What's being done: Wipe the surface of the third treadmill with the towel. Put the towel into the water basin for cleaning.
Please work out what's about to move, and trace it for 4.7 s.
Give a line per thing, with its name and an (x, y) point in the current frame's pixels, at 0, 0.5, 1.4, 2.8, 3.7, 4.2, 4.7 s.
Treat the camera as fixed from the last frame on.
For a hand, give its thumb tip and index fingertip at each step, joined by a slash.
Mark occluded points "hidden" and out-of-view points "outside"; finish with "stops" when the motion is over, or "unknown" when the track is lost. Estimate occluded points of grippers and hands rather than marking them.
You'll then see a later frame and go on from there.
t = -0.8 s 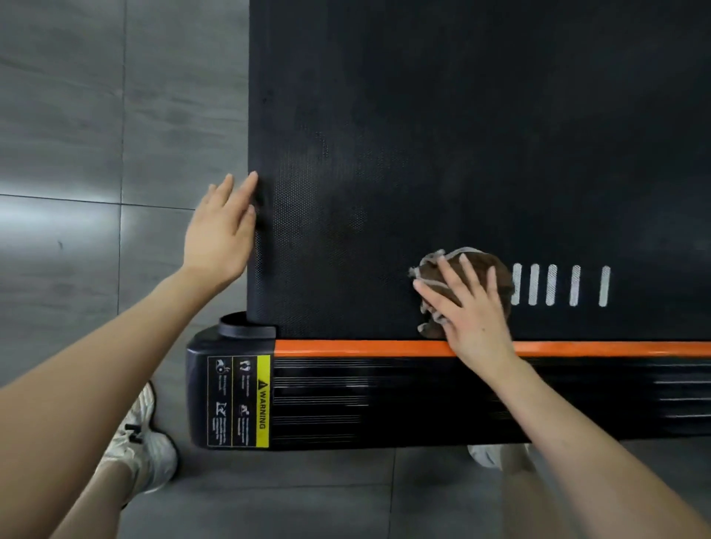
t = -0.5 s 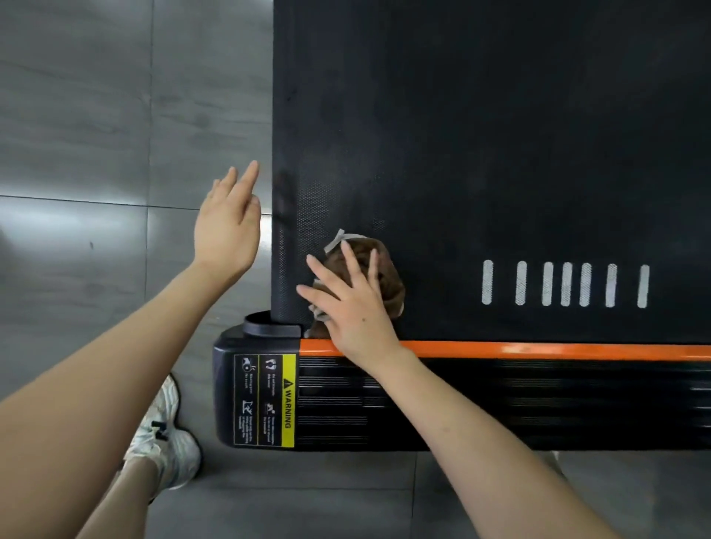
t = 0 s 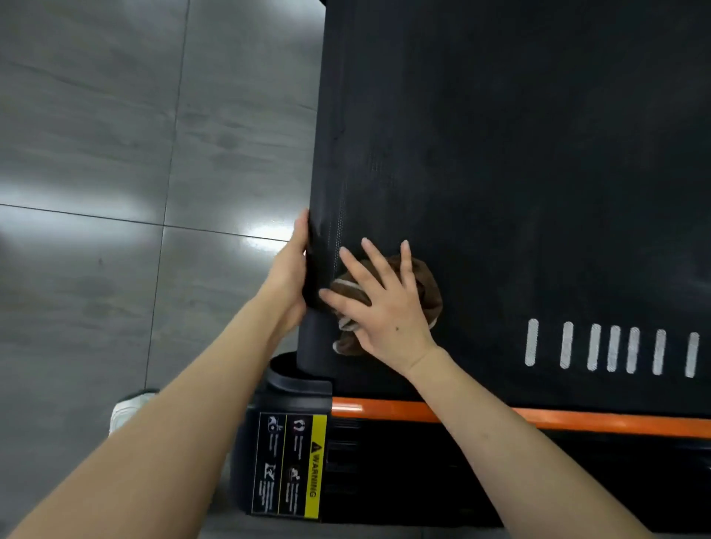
brown towel with gray trim: (386, 300) (389, 163) (370, 19) hidden hidden hidden hidden
left hand: (315, 214)/(342, 229) (310, 149)/(317, 150) (304, 154)/(320, 160) unknown
right hand: (348, 307)/(324, 286) (356, 192)/(351, 144) (349, 55)/(327, 38) unknown

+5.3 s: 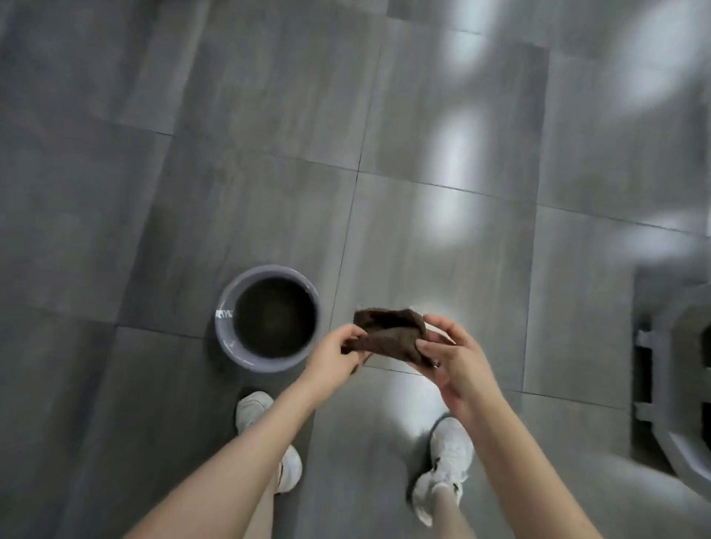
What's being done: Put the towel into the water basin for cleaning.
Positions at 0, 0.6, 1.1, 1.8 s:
brown towel with gray trim: (391, 336) (312, 325) (314, 331) (320, 333)
left hand: (366, 351)/(371, 347) (294, 327)/(297, 319) (306, 328)/(318, 313) (311, 331)/(323, 319)
right hand: (418, 352)/(419, 321) (327, 335)/(331, 320) (321, 331)/(327, 327) (334, 338)/(337, 331)

